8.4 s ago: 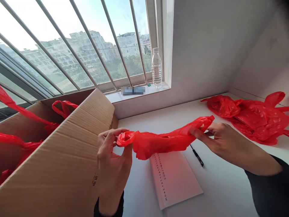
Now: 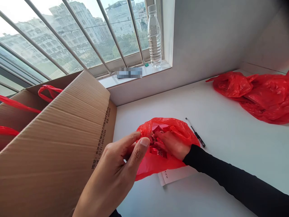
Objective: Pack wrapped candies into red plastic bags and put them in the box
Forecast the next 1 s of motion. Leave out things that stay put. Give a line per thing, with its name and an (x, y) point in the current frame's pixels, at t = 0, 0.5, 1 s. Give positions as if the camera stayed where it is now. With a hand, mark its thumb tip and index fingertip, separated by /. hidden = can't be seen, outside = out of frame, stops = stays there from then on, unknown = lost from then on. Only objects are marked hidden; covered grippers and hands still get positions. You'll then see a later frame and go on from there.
left hand: (150, 146)/(138, 164) (151, 146)/(138, 163) (152, 138)/(140, 163)

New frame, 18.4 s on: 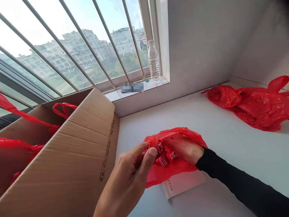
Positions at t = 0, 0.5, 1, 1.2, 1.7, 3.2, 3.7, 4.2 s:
red plastic bag with wrapped candies: (173, 156) (169, 157) (174, 160) (174, 161) (175, 165) (161, 156) (160, 139) (180, 159)
left hand: (157, 150)/(147, 172) (153, 149)/(146, 172) (160, 185)/(150, 163) (159, 189)/(142, 160) (169, 194)/(143, 156) (124, 145)/(126, 155) (97, 155)/(103, 147) (198, 154)/(179, 136)

